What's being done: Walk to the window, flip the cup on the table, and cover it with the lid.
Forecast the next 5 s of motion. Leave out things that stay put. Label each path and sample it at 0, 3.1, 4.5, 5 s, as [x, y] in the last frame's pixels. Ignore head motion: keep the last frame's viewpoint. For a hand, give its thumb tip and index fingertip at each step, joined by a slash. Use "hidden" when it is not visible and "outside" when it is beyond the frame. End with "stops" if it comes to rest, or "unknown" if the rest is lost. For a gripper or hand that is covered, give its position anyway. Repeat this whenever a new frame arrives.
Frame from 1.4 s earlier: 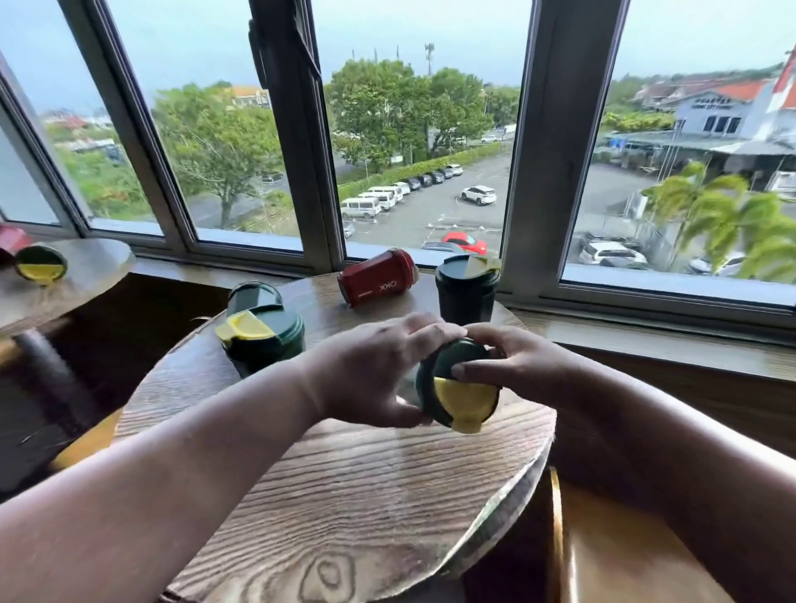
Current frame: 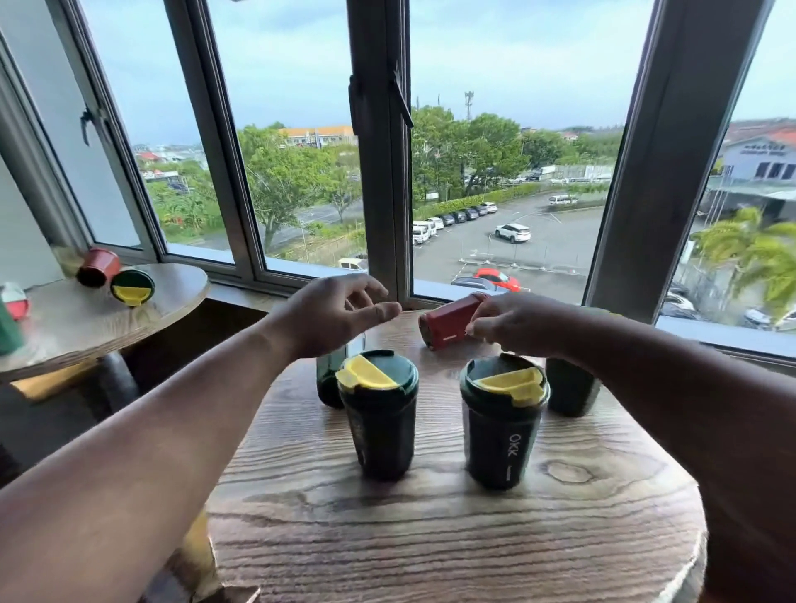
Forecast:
red tumbler with pale lid flap: [451, 321] [459, 321] [430, 328] [429, 328]
left hand: [400, 307]/[389, 301] [443, 309]/[443, 299] [411, 311]/[416, 296] [417, 307]/[424, 294]
right hand: [470, 329]/[470, 342] [484, 309]/[498, 301] [434, 294]/[427, 292] [432, 300]/[442, 288]

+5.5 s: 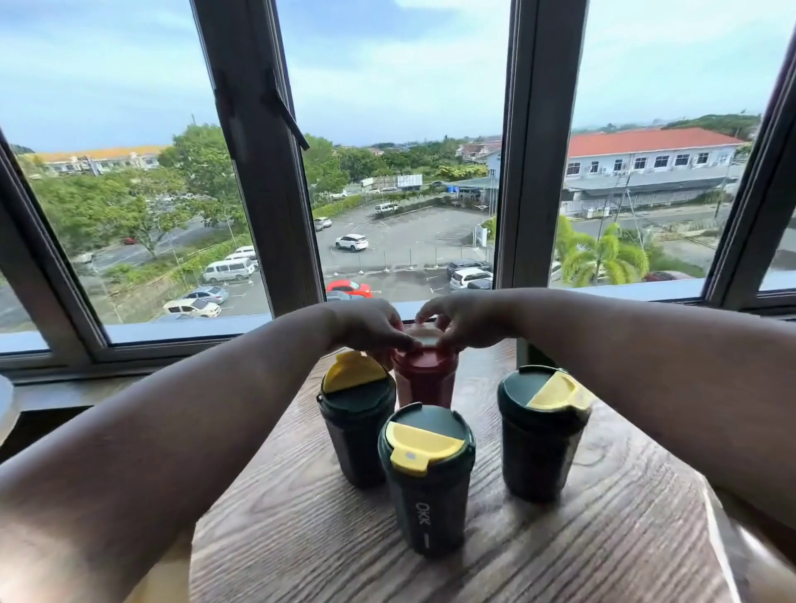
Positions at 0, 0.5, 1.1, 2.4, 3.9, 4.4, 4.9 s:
green tumbler with yellow lid flap: [427, 479] [427, 479] [427, 479] [427, 479] [427, 479] [427, 479] [452, 462]
green tumbler with yellow lid flap: [532, 354] [532, 354] [532, 354] [541, 334] [484, 354] [489, 346] [489, 346]
red tumbler with pale lid flap: [425, 369] [422, 377] [423, 381] [435, 383] [421, 375] [447, 360] [447, 360]
left hand: [420, 343]/[402, 352] [398, 347]/[377, 365] [396, 344]/[379, 369] [426, 393]/[445, 330] [428, 374]/[405, 301] [486, 487]/[466, 404] [492, 487]/[480, 387]
right hand: [449, 343]/[425, 324] [427, 346]/[409, 331] [431, 347]/[411, 325] [499, 354]/[475, 303] [488, 360]/[442, 314] [548, 392]/[509, 369] [590, 431]/[514, 365]

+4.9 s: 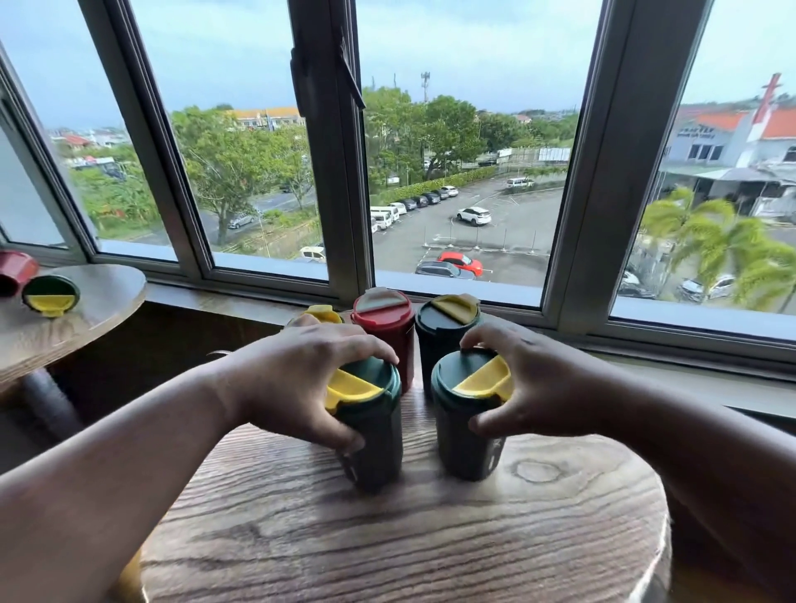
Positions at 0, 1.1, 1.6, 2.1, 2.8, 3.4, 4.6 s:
green tumbler with yellow lid flap: [471, 414] [464, 398] [466, 397] [462, 400] [463, 400] [458, 423] [458, 423]
green tumbler with yellow lid flap: [368, 423] [389, 424] [391, 428] stops
green tumbler with yellow lid flap: [318, 321] [318, 321] [318, 321] [318, 321] [318, 321] [321, 369] [307, 382]
left hand: [365, 449]/[402, 359] [409, 438]/[420, 353] [418, 439]/[420, 354] [424, 440]/[417, 354] [426, 396]/[408, 348] [309, 371]/[333, 315] [303, 397]/[326, 316]
right hand: [476, 431]/[453, 350] [468, 413]/[473, 331] [468, 408]/[473, 328] [463, 410]/[471, 329] [462, 411]/[468, 328] [432, 331]/[434, 314] [337, 340]/[345, 337]

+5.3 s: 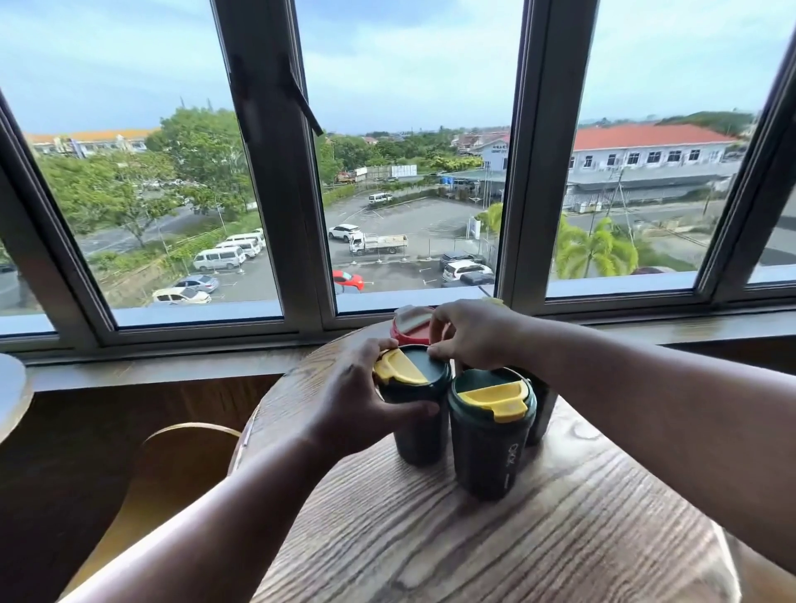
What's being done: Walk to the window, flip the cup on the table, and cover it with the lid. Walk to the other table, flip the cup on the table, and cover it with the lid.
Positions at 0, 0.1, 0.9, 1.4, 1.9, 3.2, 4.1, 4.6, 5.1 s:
green tumbler with yellow lid flap: [542, 410] [542, 410] [542, 410] [542, 410] [542, 410] [531, 385] [535, 405] [535, 405] hidden
red tumbler with pale lid flap: [412, 328] [412, 328] [412, 328] [412, 328] [412, 328] [435, 335] [440, 341] hidden hidden
left hand: [436, 411]/[404, 348] [438, 410]/[405, 348] [436, 414]/[401, 353] [440, 421]/[409, 355] [433, 420]/[411, 355] [449, 342]/[433, 306] [431, 306]/[408, 294] [248, 442]/[223, 445] outside
right hand: [425, 352]/[431, 347] [428, 351]/[434, 348] [511, 455]/[464, 362] [511, 463]/[464, 345] [503, 455]/[474, 344] [529, 351]/[529, 338] [502, 306]/[504, 307] [293, 399]/[297, 388] outside

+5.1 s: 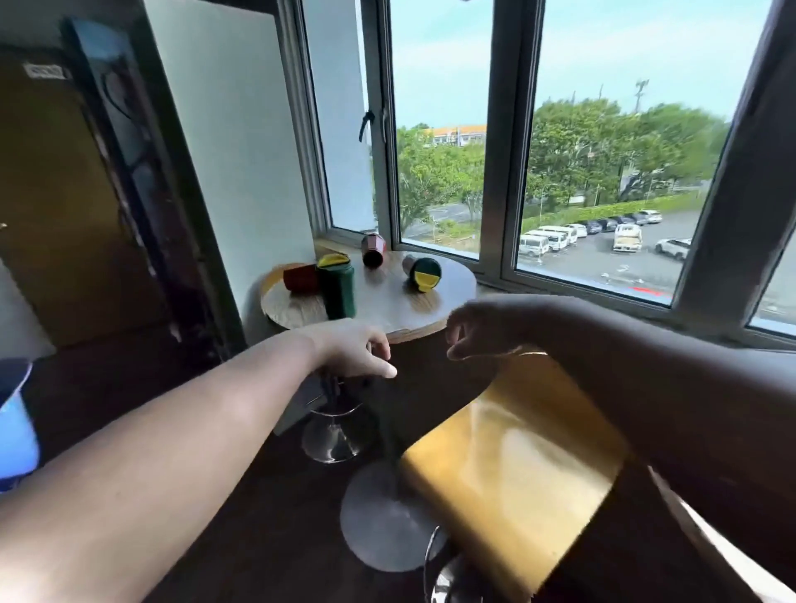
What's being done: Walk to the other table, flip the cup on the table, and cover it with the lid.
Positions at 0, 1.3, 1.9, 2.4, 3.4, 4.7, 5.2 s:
green tumbler with yellow lid flap: [336, 287] [331, 270] [334, 254] [324, 249] [324, 249] [344, 267] [344, 267]
red tumbler with pale lid flap: [301, 280] [301, 280] [301, 280] [305, 272] [314, 255] [321, 260] [322, 261]
left hand: [398, 371]/[390, 359] [327, 280]/[346, 246] [337, 266]/[359, 237] [322, 265]/[339, 255] [318, 258]/[320, 237] [324, 254]/[336, 236] [324, 254]/[338, 237]
right hand: [445, 347]/[447, 343] [338, 282]/[344, 255] [345, 270]/[357, 249] [334, 249]/[355, 236] [322, 237]/[327, 234] [357, 243]/[362, 245] [345, 240]/[366, 248]

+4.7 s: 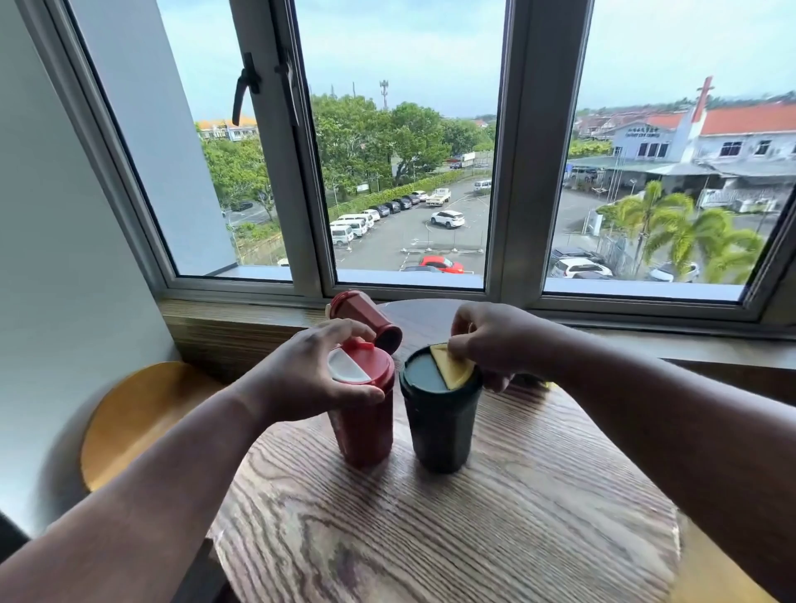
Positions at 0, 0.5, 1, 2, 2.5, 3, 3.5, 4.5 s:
red tumbler with pale lid flap: [361, 405] [363, 406] [373, 407] [376, 404] [376, 405] [378, 425] stops
green tumbler with yellow lid flap: [532, 379] [532, 379] [532, 379] [532, 379] [532, 379] [532, 379] [533, 347] [482, 331]
left hand: [379, 394]/[375, 337] [384, 395]/[377, 338] [388, 412]/[382, 335] [388, 412]/[390, 335] [389, 414]/[395, 337] [444, 333]/[431, 309] [549, 344]/[563, 306] [518, 331]/[480, 279]
right hand: [447, 343]/[453, 343] [437, 350]/[468, 349] [439, 421]/[448, 353] [442, 425]/[449, 360] [445, 428]/[448, 357] [518, 329]/[518, 335] [557, 364]/[555, 342] [516, 335]/[504, 294]

